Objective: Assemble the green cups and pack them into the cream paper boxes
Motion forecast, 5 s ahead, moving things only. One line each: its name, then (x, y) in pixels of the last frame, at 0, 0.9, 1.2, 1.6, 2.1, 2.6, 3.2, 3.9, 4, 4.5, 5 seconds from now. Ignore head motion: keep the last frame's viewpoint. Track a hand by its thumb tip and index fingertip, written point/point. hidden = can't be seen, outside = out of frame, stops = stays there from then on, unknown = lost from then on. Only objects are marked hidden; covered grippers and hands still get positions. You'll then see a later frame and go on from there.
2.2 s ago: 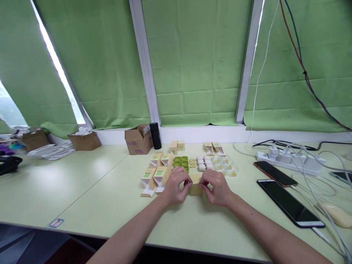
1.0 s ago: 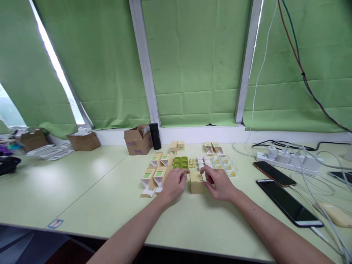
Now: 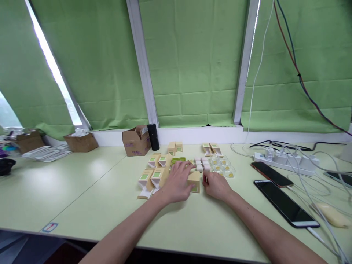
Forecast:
cream paper box: (194, 183) (185, 145) hidden hidden hidden hidden (179, 150) stops
green square cup: hidden (182, 171) (182, 171) (182, 171) (182, 171) (182, 171) (182, 171) (187, 174) (190, 174) (194, 170) (194, 170)
left hand: (193, 185)/(196, 169) (183, 148)/(187, 139) (180, 153)/(183, 147) (180, 157)/(182, 153) (183, 157)/(183, 152) (184, 155)/(182, 148) (180, 172)/(181, 173) (183, 175)/(186, 180) (185, 176)/(189, 181) (188, 175)/(192, 166) (188, 175)/(192, 166)
right hand: (208, 183)/(205, 183) (207, 183)/(205, 183) (207, 183)/(205, 183) (206, 183)/(205, 182) (206, 183)/(205, 182) (206, 183)/(205, 182) (204, 183)/(204, 183) (200, 181)/(197, 174) (199, 182)/(196, 169) (200, 176)/(200, 159) (199, 176)/(201, 160)

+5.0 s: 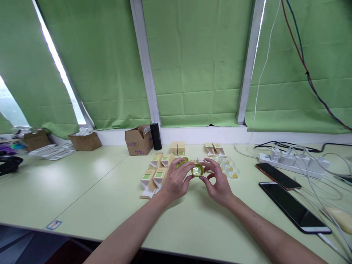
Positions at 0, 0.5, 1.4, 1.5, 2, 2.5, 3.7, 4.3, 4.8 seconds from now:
green square cup: (197, 170) (197, 170) (197, 170) (197, 170) (198, 175) (189, 165) (184, 162) (186, 164) (189, 167)
left hand: (191, 175)/(196, 166) (193, 173)/(194, 164) (188, 172)/(193, 168) (188, 174)/(192, 164) (191, 177)/(200, 168) (190, 171)/(189, 159) (187, 168)/(183, 157) (189, 170)/(185, 158) (191, 173)/(188, 161)
right hand: (203, 176)/(205, 160) (201, 178)/(200, 162) (199, 177)/(198, 166) (200, 177)/(199, 166) (198, 180)/(198, 171) (204, 174)/(201, 174) (201, 177)/(195, 175) (197, 171)/(197, 168) (202, 165)/(202, 167)

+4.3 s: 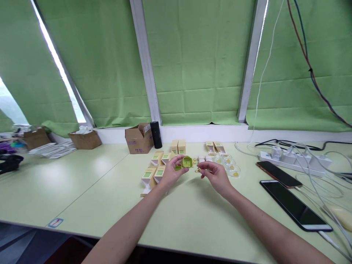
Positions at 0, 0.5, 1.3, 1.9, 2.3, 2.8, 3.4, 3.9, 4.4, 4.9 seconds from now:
green square cup: (187, 162) (190, 165) (192, 167) (195, 171) stops
left hand: (190, 168)/(186, 157) (192, 172)/(189, 160) (194, 174)/(191, 161) (197, 179)/(195, 166) (198, 180)/(197, 167) (198, 181)/(197, 167) (197, 178)/(195, 165) (192, 169)/(192, 170) (192, 170)/(191, 173) (192, 169)/(191, 173)
right hand: (198, 169)/(198, 167) (203, 163)/(203, 165) (200, 168)/(203, 166) (201, 170)/(197, 171) (200, 170)/(197, 172) (200, 171)/(197, 174) (201, 176)/(194, 163) stops

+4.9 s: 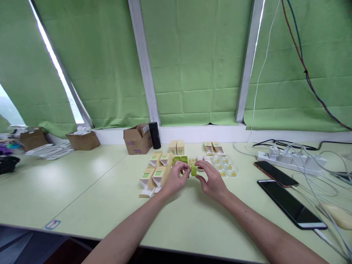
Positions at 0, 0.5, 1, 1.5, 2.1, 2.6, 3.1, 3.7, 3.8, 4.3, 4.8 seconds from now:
left hand: (190, 170)/(189, 173) (189, 169)/(189, 172) (189, 169)/(188, 172) (188, 169)/(187, 172) (185, 165)/(186, 165) (193, 174)/(194, 162) (192, 174)/(194, 163) (192, 174)/(194, 162) (192, 174)/(194, 163) (193, 173)/(194, 162) (187, 173)/(191, 160)
right hand: (200, 175)/(194, 164) (200, 174)/(194, 164) (200, 174)/(194, 164) (200, 174)/(194, 164) (202, 173)/(196, 162) (199, 174)/(193, 168) (200, 174)/(191, 168) (200, 173)/(193, 170) (200, 173)/(193, 170) (200, 173)/(192, 170) (201, 164)/(200, 167)

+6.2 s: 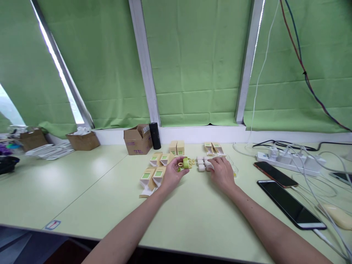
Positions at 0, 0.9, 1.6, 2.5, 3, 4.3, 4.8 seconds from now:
green square cup: (186, 163) (187, 163) (187, 163) (187, 164) (189, 166) (192, 170) (193, 170)
white rounded insert: (209, 167) (206, 160) (201, 165) (201, 169) (199, 168) stops
left hand: (190, 170)/(185, 158) (191, 171)/(185, 158) (190, 170)/(185, 158) (190, 172)/(185, 159) (192, 174)/(189, 161) (194, 178)/(193, 165) (196, 178)/(193, 165)
right hand: (212, 167)/(208, 163) (208, 159)/(206, 160) (201, 165)/(202, 162) (198, 172)/(198, 164) (198, 169)/(199, 162) (196, 169)/(196, 167) (196, 169)/(195, 164)

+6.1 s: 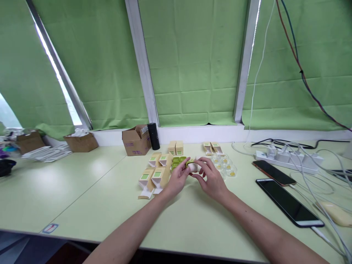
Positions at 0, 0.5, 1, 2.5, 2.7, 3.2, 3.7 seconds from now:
green square cup: (188, 166) (190, 166) (189, 167) (189, 169) (189, 168) (193, 167) (200, 167)
white rounded insert: (193, 167) (194, 170) (193, 170) (192, 171) (192, 170) (198, 166) (203, 164)
right hand: (195, 173)/(194, 163) (196, 173)/(190, 164) (196, 173)/(189, 164) (196, 173)/(189, 165) (196, 173)/(190, 164) (196, 169)/(196, 161) (204, 159)/(201, 160)

